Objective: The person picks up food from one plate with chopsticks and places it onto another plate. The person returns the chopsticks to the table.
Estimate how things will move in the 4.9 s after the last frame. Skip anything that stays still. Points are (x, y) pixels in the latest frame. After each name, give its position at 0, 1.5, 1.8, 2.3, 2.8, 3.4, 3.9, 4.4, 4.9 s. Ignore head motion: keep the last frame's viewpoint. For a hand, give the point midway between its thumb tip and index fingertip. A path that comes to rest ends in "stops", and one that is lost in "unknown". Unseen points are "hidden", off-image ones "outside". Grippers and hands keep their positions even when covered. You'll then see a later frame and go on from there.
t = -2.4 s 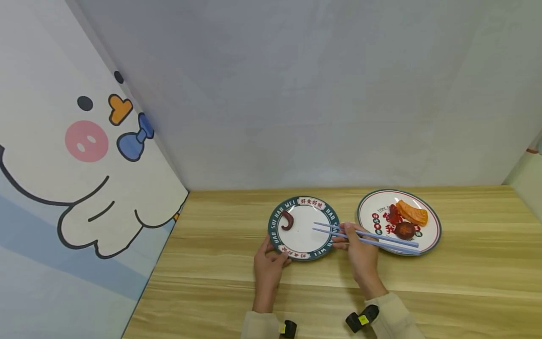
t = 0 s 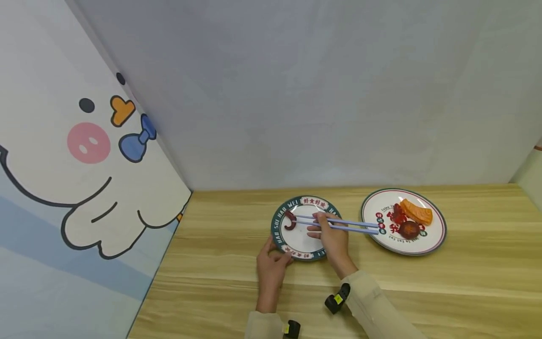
light blue chopsticks: (337, 224) (325, 222) (325, 221) (329, 221) (336, 221) (344, 222) (353, 224) (360, 225) (366, 226)
dark red octopus tentacle: (292, 219) (296, 220) (298, 221) (298, 223) (301, 223) (305, 221) (309, 219) (314, 219) (317, 219)
right hand: (311, 210) (303, 210) (304, 209) (307, 209) (313, 210) (320, 209) (327, 209) (334, 209) (338, 209)

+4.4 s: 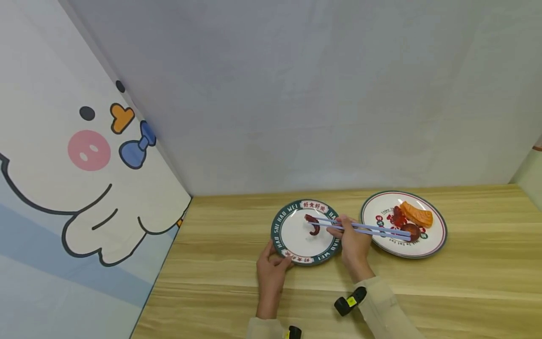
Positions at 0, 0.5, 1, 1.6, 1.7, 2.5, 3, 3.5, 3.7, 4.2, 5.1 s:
light blue chopsticks: (360, 228) (366, 229) (371, 229) (382, 231) (383, 231) (398, 232) (407, 234) (414, 235) (419, 236) (430, 237) (442, 238)
dark red octopus tentacle: (314, 222) (317, 222) (322, 221) (330, 220) (332, 220) (345, 217) (351, 217) (359, 216) (363, 216) (372, 215) (384, 216)
right hand: (334, 212) (338, 213) (342, 212) (353, 212) (354, 212) (370, 211) (381, 209) (388, 210) (389, 211) (404, 210) (407, 213)

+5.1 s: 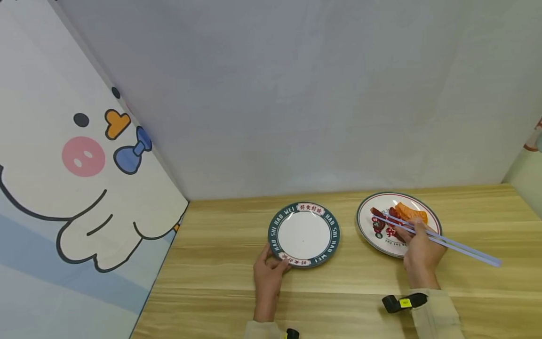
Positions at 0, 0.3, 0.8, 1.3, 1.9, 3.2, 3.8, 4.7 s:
light blue chopsticks: (437, 238) (438, 240) (440, 240) (441, 238) (437, 237) (443, 236) (428, 231) (393, 243)
right hand: (402, 214) (404, 214) (405, 216) (403, 214) (400, 215) (401, 210) (385, 208) (352, 227)

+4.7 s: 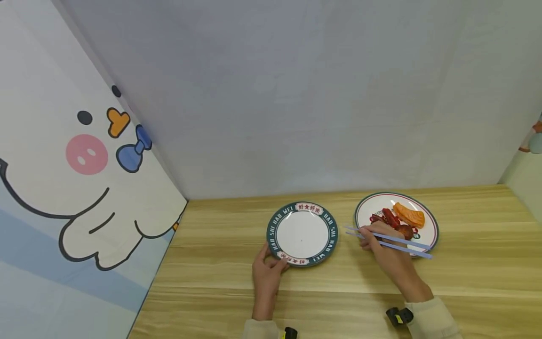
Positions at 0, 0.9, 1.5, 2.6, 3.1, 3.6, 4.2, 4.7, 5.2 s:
light blue chopsticks: (390, 242) (368, 255) (367, 265) (357, 287) (350, 289) (349, 290) (353, 291) (360, 289) (358, 290)
right hand: (350, 226) (340, 240) (339, 247) (338, 266) (337, 270) (337, 270) (343, 269) stops

